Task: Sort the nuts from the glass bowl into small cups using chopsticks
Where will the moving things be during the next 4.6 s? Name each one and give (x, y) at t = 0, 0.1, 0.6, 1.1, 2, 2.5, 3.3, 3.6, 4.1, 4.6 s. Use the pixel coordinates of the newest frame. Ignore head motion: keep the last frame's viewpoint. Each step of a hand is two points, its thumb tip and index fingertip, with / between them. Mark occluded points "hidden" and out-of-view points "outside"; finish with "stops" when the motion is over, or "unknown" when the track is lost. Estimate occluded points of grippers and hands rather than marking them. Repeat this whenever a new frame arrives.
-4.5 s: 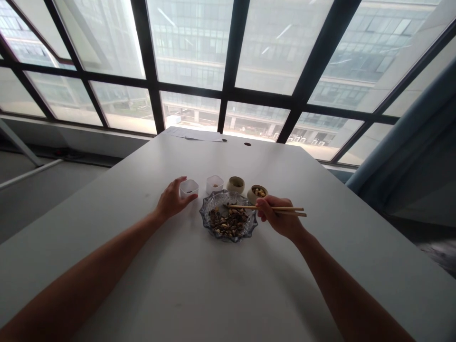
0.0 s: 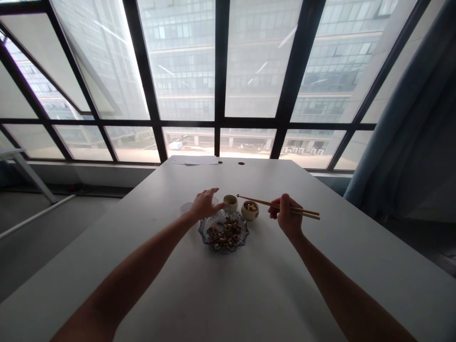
wooden chopsticks: (279, 206) (281, 205) (281, 208) (277, 211) (268, 218) (261, 219) (264, 217) (266, 216) (270, 212) (265, 217)
left hand: (223, 205)/(217, 190) (232, 207)/(226, 190) (237, 210)/(226, 201) (237, 210)/(235, 195) (240, 208)/(230, 199) (212, 260)/(223, 214) (199, 217)/(193, 199) (199, 221)/(186, 202) (194, 221)/(186, 204) (194, 222)/(191, 204)

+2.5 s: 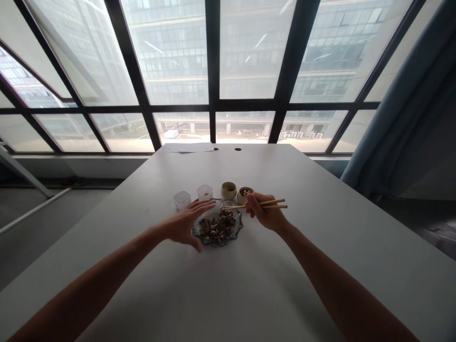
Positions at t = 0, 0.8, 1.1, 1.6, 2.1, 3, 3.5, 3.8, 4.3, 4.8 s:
wooden chopsticks: (256, 205) (259, 203) (262, 202) (266, 198) (261, 203) (261, 202) (265, 199) (249, 194) (257, 196) (256, 203)
left hand: (207, 247)/(217, 202) (193, 205)/(186, 187) (194, 210)/(179, 190) (189, 209)/(180, 193) (189, 211)/(185, 193) (202, 198)/(195, 183) (206, 197)/(206, 179) (207, 199)/(208, 181) (208, 198)/(206, 182) (200, 198)/(198, 188)
right hand: (246, 197)/(246, 210) (251, 190)/(257, 207) (251, 192)/(256, 207) (269, 180)/(266, 197) (267, 185)/(263, 200) (270, 186)/(263, 200) (275, 184)/(263, 197) (255, 180)/(246, 193) (254, 181)/(250, 197) (245, 197)/(247, 208)

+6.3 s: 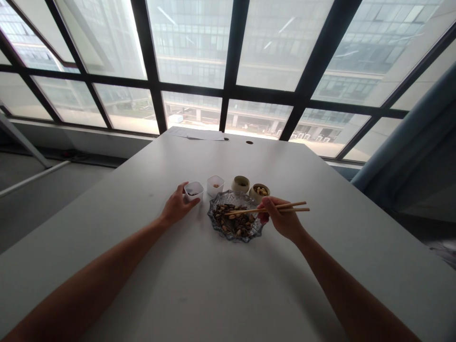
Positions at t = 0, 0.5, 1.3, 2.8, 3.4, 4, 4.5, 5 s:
wooden chopsticks: (268, 209) (268, 211) (280, 203) (277, 202) (285, 197) (295, 195) (278, 202) (285, 202)
left hand: (198, 199)/(187, 183) (198, 199)/(188, 183) (199, 199)/(188, 183) (197, 201)/(192, 184) (202, 194)/(188, 176) (245, 191)/(239, 180) (245, 186)/(245, 174) (244, 186)/(241, 177)
right hand: (265, 196)/(260, 209) (265, 197)/(262, 212) (270, 194)/(271, 206) (279, 188)/(273, 199) (292, 185)/(282, 195) (301, 184)/(289, 194) (272, 199)/(270, 201) (282, 193)/(276, 202)

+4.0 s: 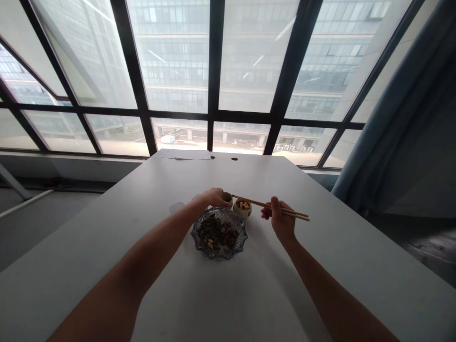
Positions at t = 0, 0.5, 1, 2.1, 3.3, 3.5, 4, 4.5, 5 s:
wooden chopsticks: (271, 207) (256, 215) (262, 214) (249, 224) (254, 226) (252, 226) (252, 229) (250, 232) (247, 232)
left hand: (229, 207)/(224, 196) (229, 202)/(228, 190) (229, 202)/(225, 194) (178, 213)/(171, 200) (179, 217)/(174, 204) stops
right hand: (273, 196)/(267, 206) (250, 213)/(250, 214) (257, 207)/(254, 216) (244, 211)/(245, 225) (254, 213)/(249, 225) (254, 214)/(249, 226) (250, 217)/(246, 228) (244, 221)/(243, 231) (237, 225)/(241, 235)

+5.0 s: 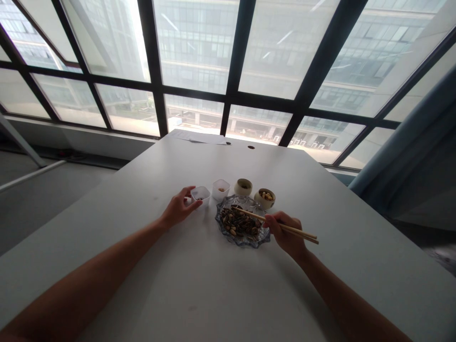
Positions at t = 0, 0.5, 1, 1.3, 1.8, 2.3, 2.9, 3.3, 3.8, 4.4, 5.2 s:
wooden chopsticks: (275, 223) (275, 222) (275, 223) (273, 222) (274, 218) (276, 213) (277, 211) (277, 211) (275, 211) (296, 206) (279, 211)
left hand: (201, 201)/(195, 187) (203, 205)/(196, 188) (203, 205)/(198, 190) (204, 206)/(199, 190) (204, 207)/(198, 190) (202, 207)/(199, 189) (202, 207)/(200, 189) (201, 207)/(199, 189) (200, 203)/(191, 186) (244, 192)/(236, 175) (246, 192)/(245, 176)
right hand: (265, 215)/(267, 225) (267, 214)/(267, 225) (267, 213)/(267, 226) (267, 212)/(266, 225) (268, 209)/(267, 222) (278, 202)/(271, 211) (284, 200)/(274, 209) (283, 200)/(275, 209) (283, 199)/(273, 209) (308, 195)/(292, 205) (271, 206)/(269, 208)

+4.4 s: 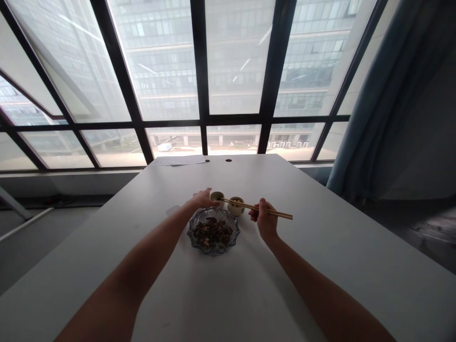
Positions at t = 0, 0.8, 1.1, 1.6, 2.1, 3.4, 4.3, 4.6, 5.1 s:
wooden chopsticks: (256, 208) (243, 215) (253, 211) (248, 213) (247, 214) (246, 215) (247, 213) (245, 221) (224, 199)
left hand: (220, 204)/(213, 190) (220, 204)/(218, 189) (221, 204)/(214, 192) (208, 198)/(203, 188) (180, 215)/(173, 204) (184, 222)/(177, 206) stops
right hand: (262, 197)/(256, 207) (234, 212)/(236, 214) (248, 201)/(246, 214) (240, 203)/(243, 217) (238, 205)/(244, 218) (237, 208)/(240, 218) (249, 199)/(249, 211) (241, 210)/(240, 219) (221, 189)/(219, 199)

